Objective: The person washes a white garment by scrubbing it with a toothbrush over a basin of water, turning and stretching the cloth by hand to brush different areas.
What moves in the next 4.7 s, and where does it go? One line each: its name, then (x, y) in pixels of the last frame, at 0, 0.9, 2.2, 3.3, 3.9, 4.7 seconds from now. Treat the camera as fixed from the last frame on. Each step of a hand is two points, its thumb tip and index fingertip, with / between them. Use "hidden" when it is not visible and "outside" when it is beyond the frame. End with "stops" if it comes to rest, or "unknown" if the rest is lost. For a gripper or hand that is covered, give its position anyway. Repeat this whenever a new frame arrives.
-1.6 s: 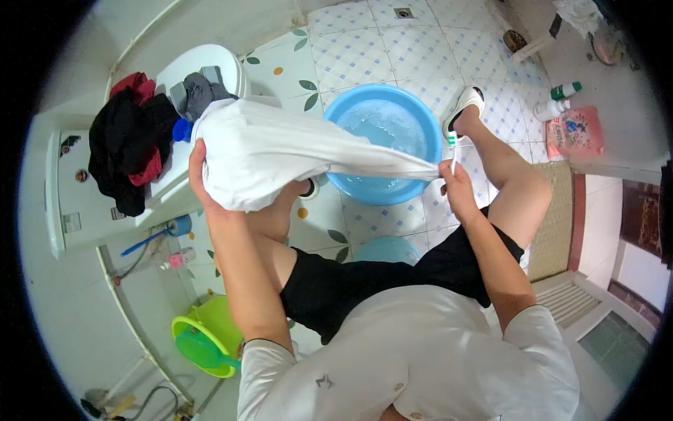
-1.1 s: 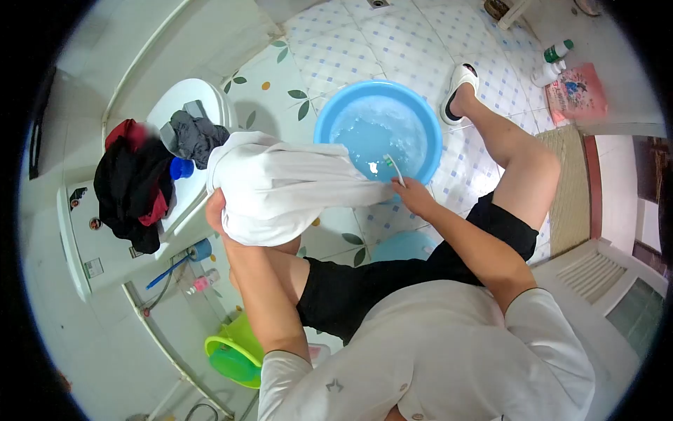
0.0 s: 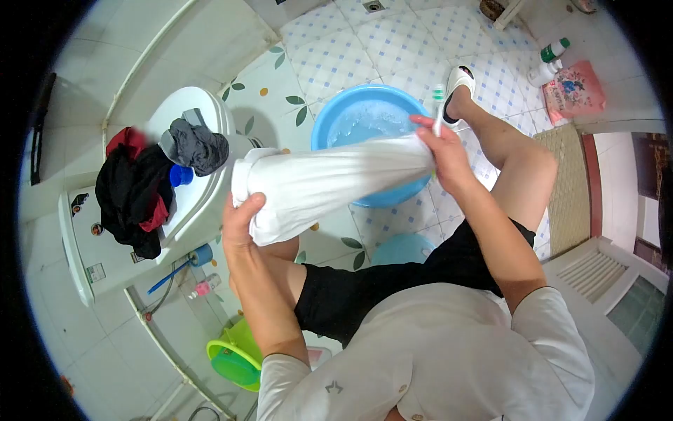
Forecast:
white garment: (321, 182) (295, 172) (286, 167) (331, 135) (341, 136) (396, 122)
white and green toothbrush: (437, 119) (371, 219) (372, 161) (484, 43) (494, 40) (452, 35)
left hand: (255, 196)/(258, 164) (243, 159)/(253, 129) (233, 164)/(245, 130) (254, 162)/(257, 139) (267, 162)/(264, 140) (353, 183)/(343, 164)
right hand: (417, 131)/(409, 124) (366, 236)/(358, 239) (353, 169)/(356, 167) (455, 43)/(452, 44) (465, 39)/(459, 38) (422, 55)/(415, 57)

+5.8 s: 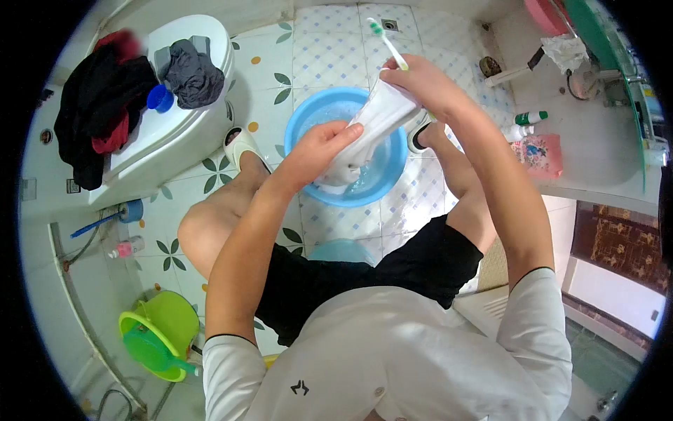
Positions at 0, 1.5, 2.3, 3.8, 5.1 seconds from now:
white garment: (368, 128) (332, 140) (332, 138) (330, 132) (331, 131)
white and green toothbrush: (397, 57) (310, 65) (362, 107) (373, 98) (354, 117)
left hand: (361, 129)/(365, 142) (313, 119)/(327, 123) (305, 114)/(319, 115) (291, 110)/(316, 111) (300, 113)/(322, 108)
right hand: (384, 71)/(383, 75) (310, 79)/(312, 80) (353, 117)/(350, 124) (364, 110)/(362, 116) (363, 129)/(369, 134)

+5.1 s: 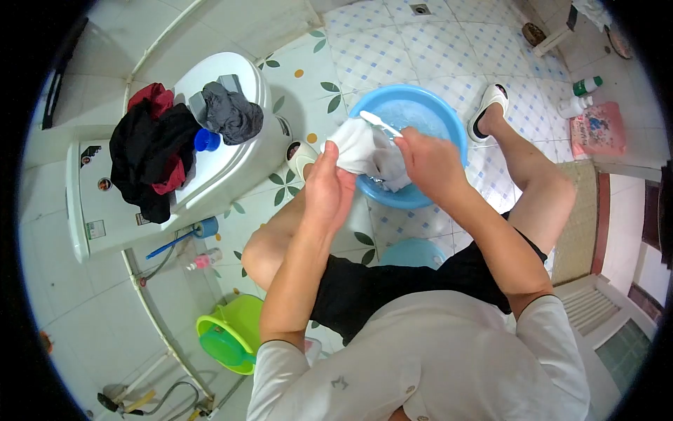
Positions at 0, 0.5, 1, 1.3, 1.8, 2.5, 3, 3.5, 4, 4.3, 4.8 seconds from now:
white and green toothbrush: (390, 129) (381, 141) (378, 145) (392, 118) (381, 138) (387, 127) (392, 127) (380, 151) (368, 110) (373, 103) (359, 106)
left hand: (330, 141)/(354, 128) (327, 140)/(355, 127) (324, 140)/(350, 126) (324, 141)/(352, 125) (323, 139)/(350, 123) (323, 141)/(350, 125) (320, 141)/(351, 125) (322, 140)/(351, 124) (335, 143)/(358, 132) (334, 139)/(356, 130) (349, 145)/(362, 138)
right hand: (400, 141)/(409, 144) (389, 153)/(399, 156) (391, 149)/(399, 153) (401, 133)/(408, 138) (395, 157)/(397, 154) (401, 143)/(406, 144) (407, 143)/(404, 139) (399, 156)/(403, 154) (371, 128)/(371, 130) (375, 121)/(377, 126) (360, 124)/(360, 130)

